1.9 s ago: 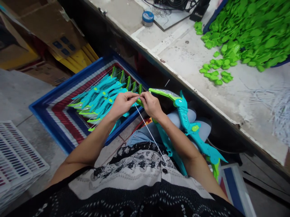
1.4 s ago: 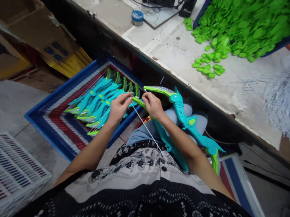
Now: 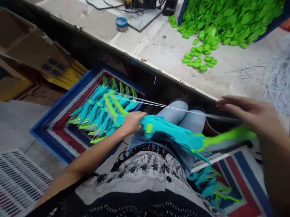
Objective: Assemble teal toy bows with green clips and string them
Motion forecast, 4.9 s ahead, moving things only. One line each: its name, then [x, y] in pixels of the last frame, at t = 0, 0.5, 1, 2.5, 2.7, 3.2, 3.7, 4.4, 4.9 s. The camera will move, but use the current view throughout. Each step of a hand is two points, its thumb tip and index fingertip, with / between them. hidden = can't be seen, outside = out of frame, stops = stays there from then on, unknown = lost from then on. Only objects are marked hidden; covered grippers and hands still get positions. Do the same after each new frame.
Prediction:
teal toy bow with green tips: [150, 128] [105, 115] [101, 114] [97, 103] stops
teal toy bow with green tips: [159, 124] [113, 107] [110, 112] [105, 108] [105, 109] [103, 107] [102, 104] [102, 106] [105, 107]
left hand: [140, 124]/[147, 116] [106, 121]/[101, 119] [103, 119]/[99, 116] [104, 112]/[100, 107] [103, 114]/[101, 106] [104, 112]/[103, 106] [102, 109]/[102, 104] [101, 111]/[103, 105] [104, 113]/[106, 106]
right hand: [223, 105]/[219, 99] [206, 112]/[207, 109] [194, 110]/[196, 109] [114, 100]/[113, 101] [114, 102]/[112, 103] [120, 105]/[116, 106] [121, 107]/[116, 106] stops

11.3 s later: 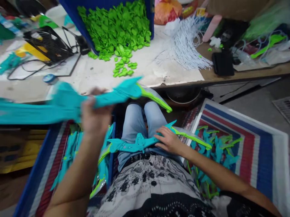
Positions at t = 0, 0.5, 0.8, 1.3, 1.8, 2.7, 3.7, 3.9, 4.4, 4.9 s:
teal toy bow with green tips: [68, 105] [135, 116] [135, 114] [145, 114] [146, 106] [148, 107] [147, 109] stops
small green plastic clip: hidden hidden [130, 69] [150, 79] [149, 97] [148, 110] hidden hidden hidden hidden
small green plastic clip: hidden hidden hidden hidden hidden hidden [144, 79] [143, 81] [146, 107] [147, 109]
left hand: [108, 100]/[111, 94] [142, 111]/[154, 114] [143, 119]/[141, 112] [147, 125]/[146, 110] [145, 104]/[144, 106] [149, 109]/[147, 106] [146, 109]/[145, 103] [146, 105]/[147, 105] [148, 103]/[147, 107] [149, 106]/[147, 106]
right hand: [156, 143]/[153, 136] [139, 87]/[138, 84] [128, 70]/[129, 71] [149, 75]/[149, 74] [148, 100]/[147, 95] [148, 112]/[149, 103] [144, 83]/[144, 81] [144, 84]/[143, 83] [146, 110]/[145, 109] [147, 111]/[146, 103]

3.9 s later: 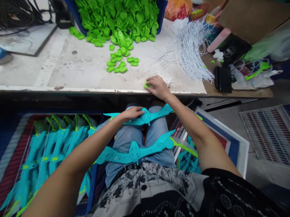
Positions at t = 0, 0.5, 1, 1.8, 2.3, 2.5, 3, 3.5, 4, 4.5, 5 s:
teal toy bow with green tips: [135, 152] [135, 152] [135, 152] [137, 151] [139, 147] [147, 141] [146, 141] [147, 139] [148, 141] stops
small green plastic clip: [146, 85] [146, 115] stops
small green plastic clip: hidden hidden hidden [127, 69] [164, 119] [157, 145] [149, 145] [147, 145] [145, 135] stops
small green plastic clip: hidden hidden hidden [120, 71] [120, 71] [120, 71] [120, 71] [120, 71] [119, 70] [151, 86] [149, 122]
left hand: [146, 113]/[146, 112] [148, 112]/[146, 114] [149, 114]/[146, 113] [137, 150]/[136, 139] [143, 151]/[139, 137] [152, 141]/[148, 137] [153, 142]/[151, 138] [150, 141]/[150, 137] [142, 149]/[147, 136] [150, 146]/[144, 147] [149, 142]/[149, 141]
right hand: [147, 89]/[145, 87] [146, 119]/[144, 117] [145, 119]/[144, 109] [122, 69]/[126, 65] [163, 122]/[162, 116] [157, 150]/[155, 144] [149, 149]/[147, 146] [146, 146]/[147, 135] [123, 71]/[122, 70] [150, 81]/[148, 80] [150, 127]/[147, 122]

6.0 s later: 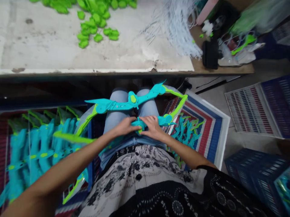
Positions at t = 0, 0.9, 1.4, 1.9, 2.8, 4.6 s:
teal toy bow with green tips: [140, 125] [131, 119] [129, 118] [128, 117] [134, 117] [130, 122]
white string: hidden hidden hidden [178, 75] [170, 123] [138, 134]
white string: hidden hidden hidden hidden [184, 82] [193, 89]
left hand: [142, 128]/[139, 123] [125, 126]/[137, 121] [122, 125]/[136, 121] [124, 125]/[135, 121] [179, 115]/[179, 115] [128, 129]/[127, 126]
right hand: [139, 133]/[138, 119] [156, 48]/[154, 48] [170, 55]/[175, 56] [185, 61]/[186, 62] [188, 113]/[186, 113] [208, 105]/[202, 104]

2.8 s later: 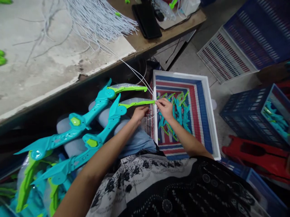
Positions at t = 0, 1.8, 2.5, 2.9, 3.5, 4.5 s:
teal toy bow with green tips: [92, 143] [93, 151] stops
white string: [152, 115] [121, 147] [126, 144] stops
white string: [134, 71] [143, 76] [143, 81] [148, 89] [154, 92] hidden
left hand: [150, 108]/[151, 107] [88, 163]/[91, 157] [147, 96]/[144, 101] [146, 101]/[146, 98] [146, 99]/[148, 96] unknown
right hand: [156, 102]/[155, 103] [165, 86]/[161, 87] [146, 94]/[145, 92] [150, 93]/[149, 95] [147, 94]/[146, 95] [138, 93]/[135, 85]

